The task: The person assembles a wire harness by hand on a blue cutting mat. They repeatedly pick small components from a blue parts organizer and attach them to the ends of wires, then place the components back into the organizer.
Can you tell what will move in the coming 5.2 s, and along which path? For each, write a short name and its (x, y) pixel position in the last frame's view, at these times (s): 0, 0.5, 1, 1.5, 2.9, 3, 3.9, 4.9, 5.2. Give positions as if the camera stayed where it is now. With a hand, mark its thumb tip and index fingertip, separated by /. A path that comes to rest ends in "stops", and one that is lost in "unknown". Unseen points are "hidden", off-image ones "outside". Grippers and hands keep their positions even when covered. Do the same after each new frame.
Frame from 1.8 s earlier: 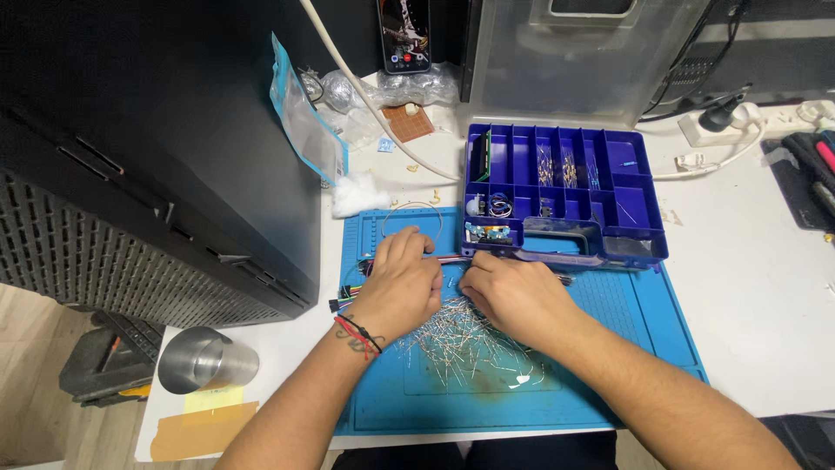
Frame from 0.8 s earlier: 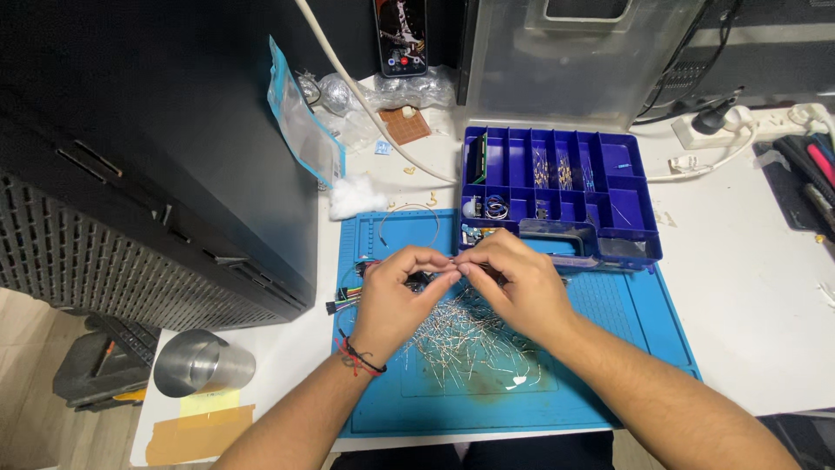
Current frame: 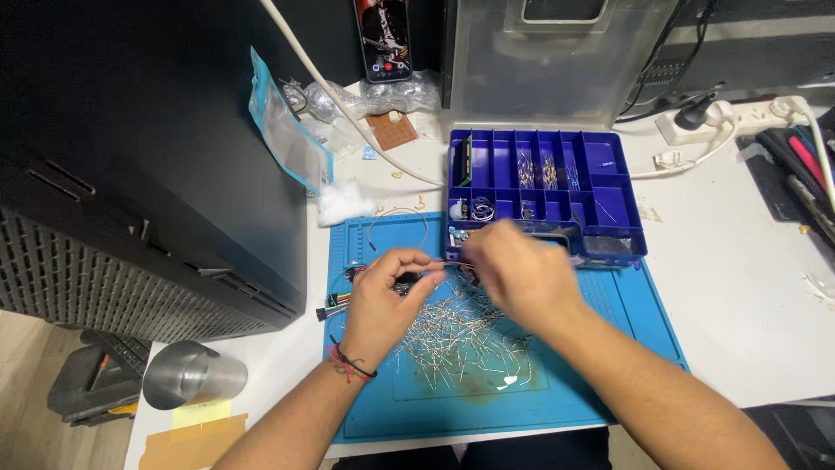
small dark component with leads: (506, 227) (564, 191) (542, 198) (537, 200) hidden hidden hidden hidden hidden
left hand: (440, 274)/(430, 264) (436, 275)/(435, 272) (437, 275)/(435, 270) (437, 277)/(435, 269) (410, 275)/(432, 268) (414, 274)/(431, 268) (414, 282)/(426, 286) (424, 293)/(434, 291) (425, 293)/(436, 291)
right hand: (479, 252)/(474, 251) (572, 198)/(572, 193) (550, 201)/(549, 194) (546, 206)/(544, 200) (537, 213)/(537, 212) (515, 240)/(520, 245) (490, 294)/(480, 286) (489, 302)/(482, 284) (490, 304)/(487, 285)

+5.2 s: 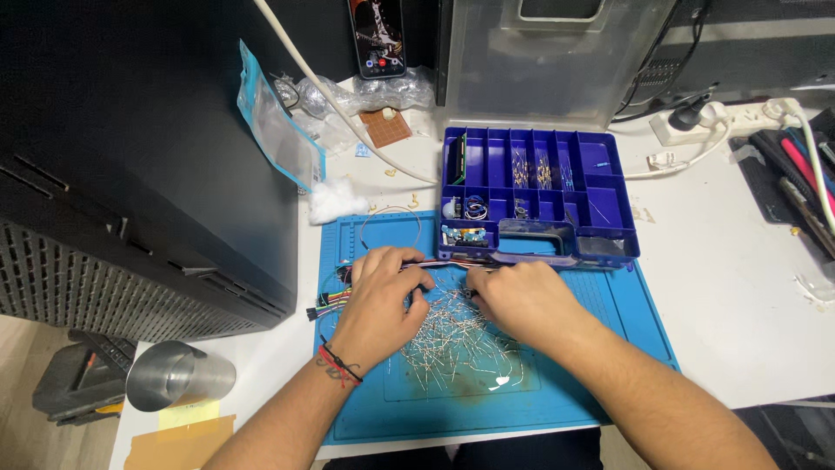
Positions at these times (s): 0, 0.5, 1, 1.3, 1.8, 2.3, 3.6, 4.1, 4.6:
small black and silver switch: hidden (464, 292) (474, 292) (464, 291) (444, 289) (443, 276) (549, 213) stops
small black component: hidden hidden hidden hidden (433, 287) (431, 273) (453, 289) (560, 206) (558, 202)
left hand: (418, 293)/(429, 291) (418, 293)/(429, 290) (422, 292)/(430, 291) (423, 292)/(432, 290) (440, 295)/(442, 278) (425, 277)/(426, 274) (440, 291)/(444, 284) stops
right hand: (483, 304)/(481, 285) (477, 298)/(476, 286) (482, 303)/(475, 288) (479, 303)/(481, 294) (450, 290)/(456, 286) (455, 275)/(453, 277) (468, 275)/(473, 275) (575, 211)/(569, 201) (571, 207)/(563, 198)

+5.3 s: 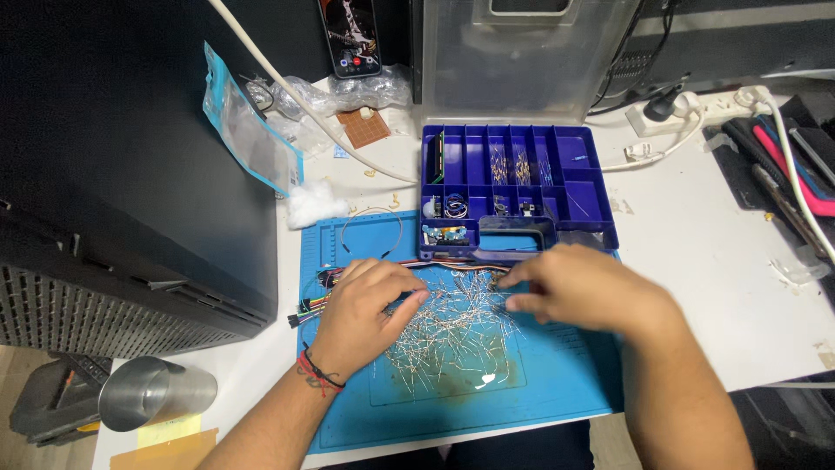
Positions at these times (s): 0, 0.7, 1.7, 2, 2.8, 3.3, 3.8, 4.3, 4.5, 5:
small orange capacitor: (496, 278) hidden hidden hidden hidden (491, 286) (480, 236) (463, 232) hidden hidden
left hand: (423, 294)/(424, 290) (426, 297)/(427, 294) (435, 308)/(435, 282) (421, 294)/(428, 281) stops
right hand: (513, 297)/(508, 290) (509, 293)/(503, 273) (461, 291)/(463, 281) (498, 283)/(494, 272) (527, 291)/(531, 289) (512, 294)/(501, 281) (490, 240)/(485, 235) (473, 232)/(469, 221) (493, 272)/(492, 270) (492, 298)/(489, 295)

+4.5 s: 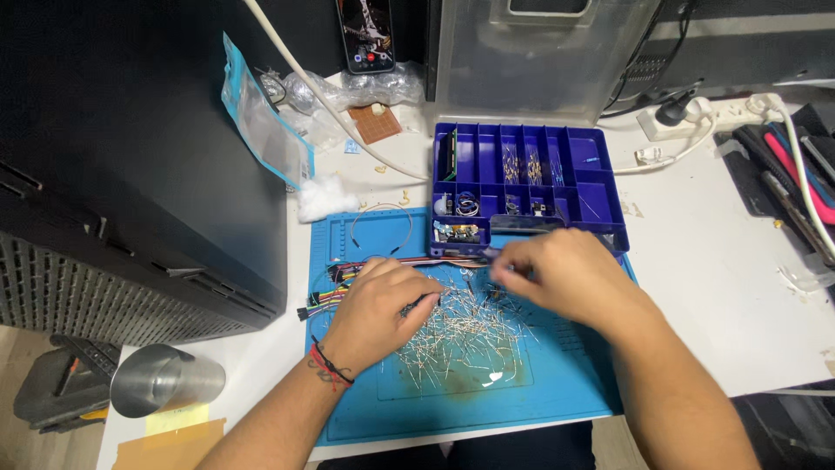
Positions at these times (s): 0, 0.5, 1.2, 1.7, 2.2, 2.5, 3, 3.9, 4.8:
small orange capacitor: hidden (490, 297) (485, 268) (461, 232) (462, 233) (462, 233) (462, 233) hidden hidden
tiny component with wire leads: hidden hidden hidden hidden (435, 286) (437, 280) (440, 277) (438, 267) (436, 265)
left hand: (435, 298)/(442, 291) (434, 296)/(442, 289) (434, 298)/(441, 289) (433, 295)/(440, 282) (425, 284)/(432, 278) (427, 282)/(435, 277) (429, 286)/(441, 275) (434, 290)/(431, 263) (429, 285)/(432, 266)
right hand: (504, 271)/(503, 270) (502, 298)/(498, 295) (495, 270)/(496, 267) (474, 237)/(465, 231) (441, 291)/(440, 280) (444, 283)/(439, 279) (445, 280)/(445, 276) (448, 272)/(436, 267) (449, 267)/(439, 262)

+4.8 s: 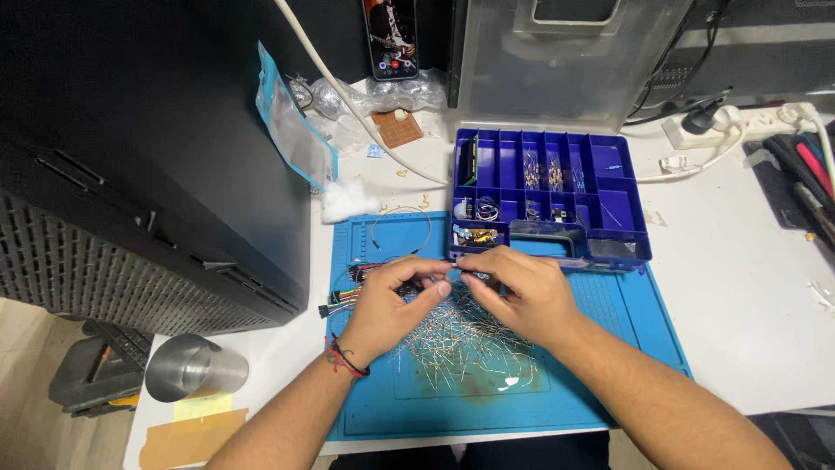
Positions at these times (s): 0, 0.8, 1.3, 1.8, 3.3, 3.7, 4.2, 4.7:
thin orange jumper wire: (402, 208) (402, 208) (402, 208) (402, 208) (470, 290) (486, 323) (434, 305) (453, 331)
tiny component with wire leads: (455, 266) (496, 222) (497, 196) hidden hidden hidden hidden hidden
left hand: (448, 286)/(451, 268) (441, 277)/(443, 260) (427, 266)/(433, 258) (398, 251)/(403, 237) (451, 290)/(458, 279) (478, 357)/(488, 355) (407, 275)/(412, 258) (401, 251)/(406, 235)
right hand: (468, 269)/(459, 264) (501, 223)/(497, 220) (508, 206)/(501, 202) (485, 231)/(484, 220) (470, 260)/(457, 243) (469, 281)/(462, 259) (441, 313)/(457, 316) (451, 353)/(460, 338)

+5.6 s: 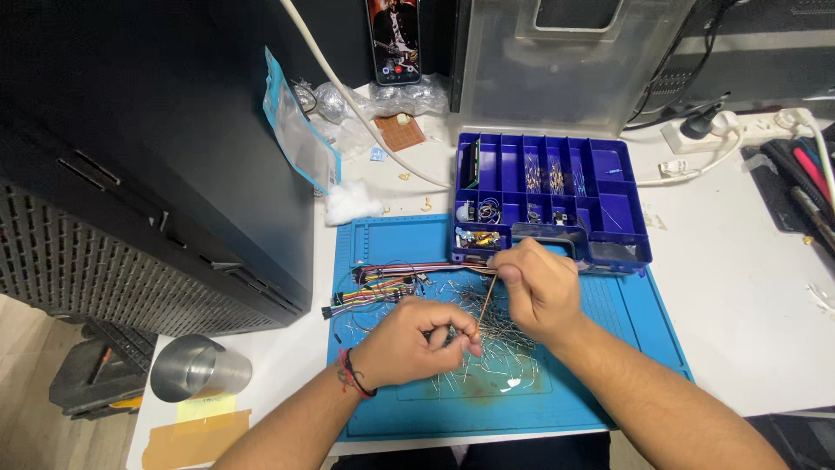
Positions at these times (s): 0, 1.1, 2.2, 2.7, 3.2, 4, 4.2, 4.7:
thin orange jumper wire: (485, 303) (464, 294) (458, 285) stops
left hand: (470, 343)/(479, 346) (455, 295)/(467, 294) (449, 293)/(453, 288) (447, 285)/(448, 280) (448, 288)/(453, 282) (447, 289)/(451, 274) (446, 285)/(455, 274) (441, 279)/(455, 266)
right hand: (501, 267)/(490, 267) (467, 284)/(466, 288) (465, 282)/(467, 281) (467, 278)/(455, 275) (463, 289)/(469, 267) (463, 279)/(461, 276) (467, 273)/(462, 274) (468, 267)/(461, 268)

